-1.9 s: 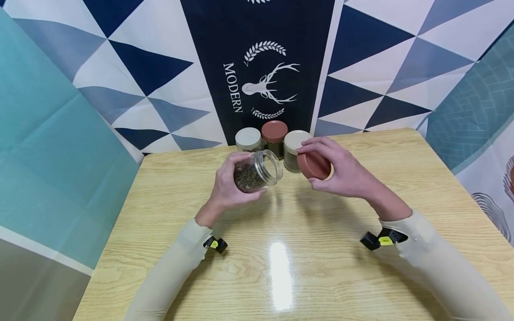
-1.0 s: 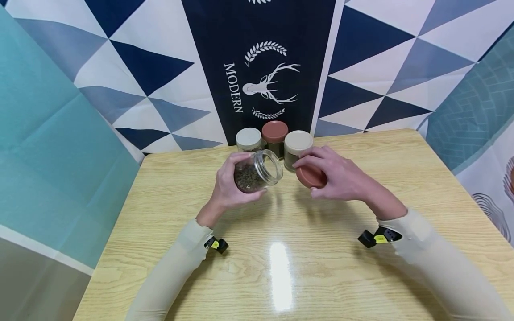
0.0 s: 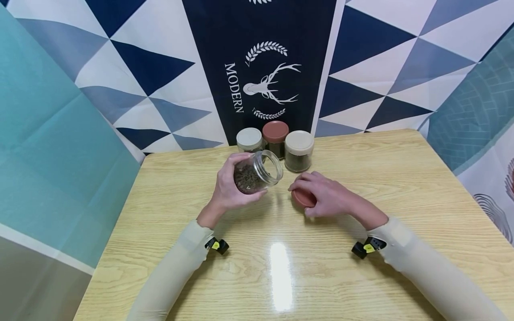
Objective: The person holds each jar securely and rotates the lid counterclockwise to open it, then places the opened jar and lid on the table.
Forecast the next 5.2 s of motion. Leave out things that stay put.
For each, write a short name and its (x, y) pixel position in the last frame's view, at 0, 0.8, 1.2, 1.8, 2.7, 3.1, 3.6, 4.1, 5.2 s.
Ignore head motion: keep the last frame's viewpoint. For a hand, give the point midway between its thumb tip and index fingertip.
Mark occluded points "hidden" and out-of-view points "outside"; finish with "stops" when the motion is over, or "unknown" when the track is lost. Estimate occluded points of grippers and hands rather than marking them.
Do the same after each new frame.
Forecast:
open glass jar of dark grains: (259, 172) (260, 173) (260, 173) (260, 173) (258, 170) (254, 165) (249, 164) (243, 163) (248, 169)
left hand: (265, 174) (266, 175) (267, 175) (266, 175) (265, 172) (261, 164) (261, 163) (252, 159) (258, 167)
right hand: (306, 201) (306, 207) (306, 207) (305, 207) (304, 206) (305, 204) (305, 204) (305, 204) (317, 184)

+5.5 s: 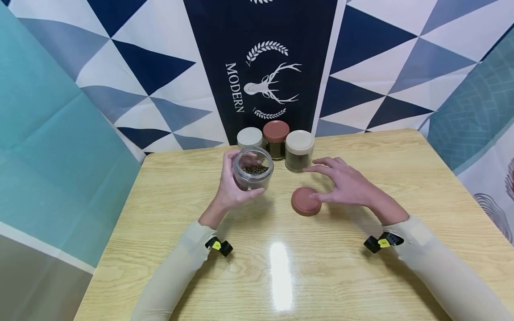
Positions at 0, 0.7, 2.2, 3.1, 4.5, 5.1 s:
open glass jar of dark grains: (253, 170) (260, 175) (275, 192) (276, 195) stops
left hand: (263, 168) (271, 174) (283, 192) (284, 196) (275, 177) (270, 173)

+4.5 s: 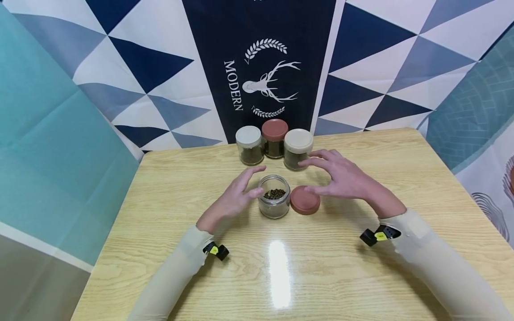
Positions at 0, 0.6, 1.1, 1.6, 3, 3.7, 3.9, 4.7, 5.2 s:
right hand: (312, 177) (315, 173) (315, 172) (312, 167) (294, 139) (291, 137) (291, 141) (292, 145) (294, 146)

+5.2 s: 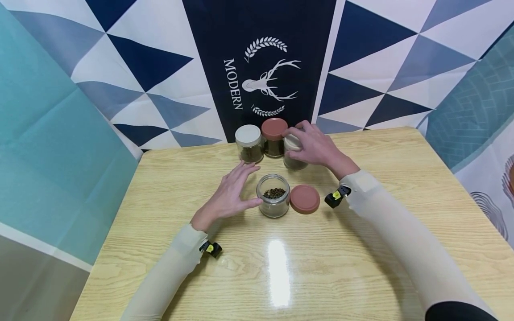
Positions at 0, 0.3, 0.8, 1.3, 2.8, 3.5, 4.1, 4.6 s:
glass jar with cream lid: (296, 149) (297, 150) (297, 151) (297, 151) (299, 144) (295, 141) (295, 136) (293, 137)
right hand: (294, 145) (295, 146) (295, 146) (295, 146) (298, 137) (301, 132) (304, 125) (305, 126)

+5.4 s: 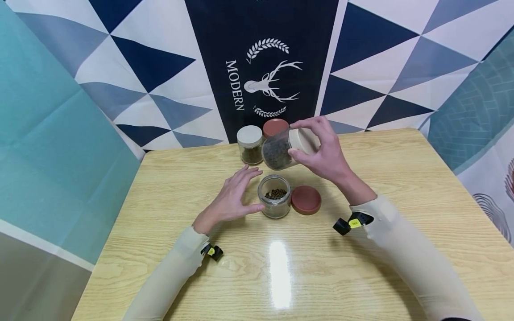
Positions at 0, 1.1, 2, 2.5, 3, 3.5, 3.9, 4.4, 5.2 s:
glass jar with cream lid: (288, 149) (285, 155) (284, 159) (282, 160) stops
left hand: (272, 187) (264, 164) (275, 159) (285, 160) (290, 163) (291, 163) (289, 161) stops
right hand: (300, 139) (298, 148) (297, 150) (295, 153) (292, 154) stops

